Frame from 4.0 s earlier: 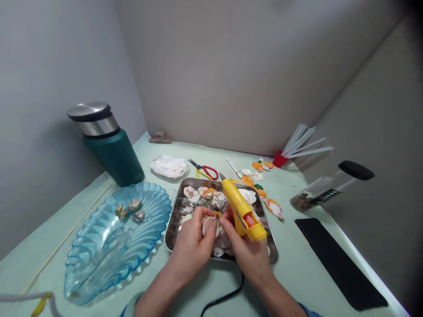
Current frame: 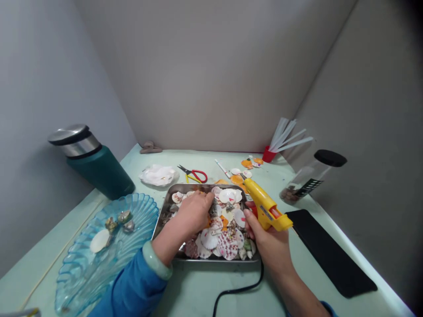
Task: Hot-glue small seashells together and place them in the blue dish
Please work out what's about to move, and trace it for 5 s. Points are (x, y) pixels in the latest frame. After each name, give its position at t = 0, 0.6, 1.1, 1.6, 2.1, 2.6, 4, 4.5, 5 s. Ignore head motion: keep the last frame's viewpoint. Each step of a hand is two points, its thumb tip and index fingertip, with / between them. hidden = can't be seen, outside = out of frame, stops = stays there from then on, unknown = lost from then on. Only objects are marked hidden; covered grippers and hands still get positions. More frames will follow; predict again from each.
yellow hot glue gun: (266, 206) (264, 206) (236, 216) (232, 218) (218, 209) (199, 203) (211, 202) (212, 204) (215, 198)
small speckled spiral shell: hidden (192, 213) (191, 219) (160, 205) (165, 210) (152, 204) (184, 215) (187, 214) (188, 217)
left hand: (203, 211)/(215, 198) (190, 211)/(196, 205) (194, 220)/(195, 211) (162, 207)/(164, 198) (168, 211)/(171, 204) (146, 204)/(153, 199) (183, 218)/(188, 210) stops
right hand: (244, 209)/(246, 206) (242, 210)/(245, 206) (234, 225)/(236, 222) (235, 229)/(232, 224) (214, 219)/(216, 216) (193, 221)/(194, 217) (197, 213)/(200, 209) (199, 213)/(203, 220) (194, 213)/(199, 207)

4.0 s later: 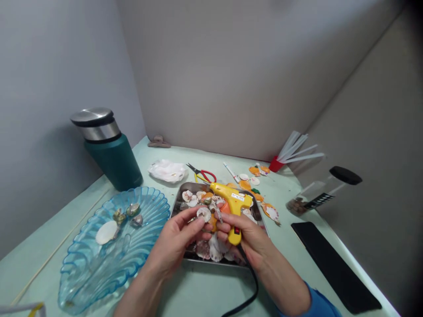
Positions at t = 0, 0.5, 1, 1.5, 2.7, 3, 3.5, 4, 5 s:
yellow hot glue gun: (233, 204) (232, 207) (238, 201) (227, 217) (229, 231) (230, 230) (230, 232) (229, 233) (236, 237)
small speckled spiral shell: (204, 215) (206, 214) (207, 217) (207, 218) (188, 202) (189, 202) (189, 203) (189, 206) (195, 210)
left hand: (205, 217)/(206, 210) (203, 216)/(205, 209) (206, 218)/(207, 211) (204, 216)/(208, 211) (185, 205)/(185, 193) (186, 206)/(188, 195) (186, 205)/(187, 195) (190, 210)/(190, 197) (191, 210)/(197, 200)
right hand: (219, 214)/(218, 210) (219, 214)/(221, 221) (216, 214)/(220, 208) (216, 225)/(214, 214) (218, 239)/(221, 238) (219, 237)/(220, 237) (218, 239)/(219, 237) (219, 241)/(219, 238) (225, 247)/(229, 246)

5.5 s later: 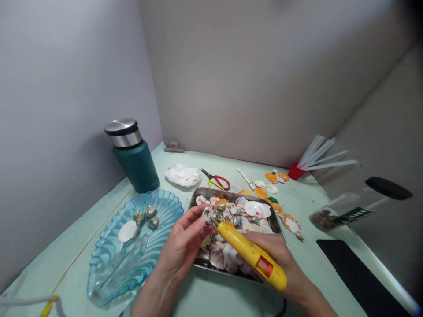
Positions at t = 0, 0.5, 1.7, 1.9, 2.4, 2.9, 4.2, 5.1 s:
yellow hot glue gun: (250, 254) (248, 254) (247, 252) (248, 252) (247, 254) (246, 252) (248, 255) (250, 240)
right hand: (243, 262)/(236, 249) (242, 262)/(238, 252) (243, 256)/(239, 247) (243, 257)/(239, 247) (239, 259)/(235, 246) (239, 259)/(235, 249) (242, 261)/(236, 250) (241, 248)/(245, 253)

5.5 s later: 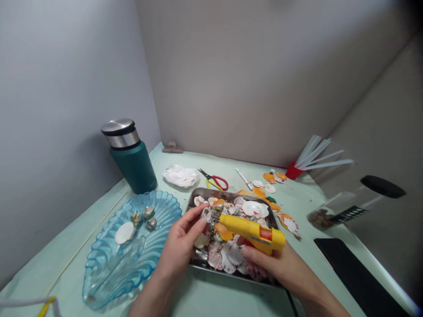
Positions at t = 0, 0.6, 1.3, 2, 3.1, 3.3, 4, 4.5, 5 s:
right hand: (242, 249)/(236, 243) (239, 254)/(242, 255) (238, 251)/(246, 258) (237, 246)/(234, 247) (237, 248)/(232, 248) (237, 248)/(231, 249) (239, 245)/(233, 246) stops

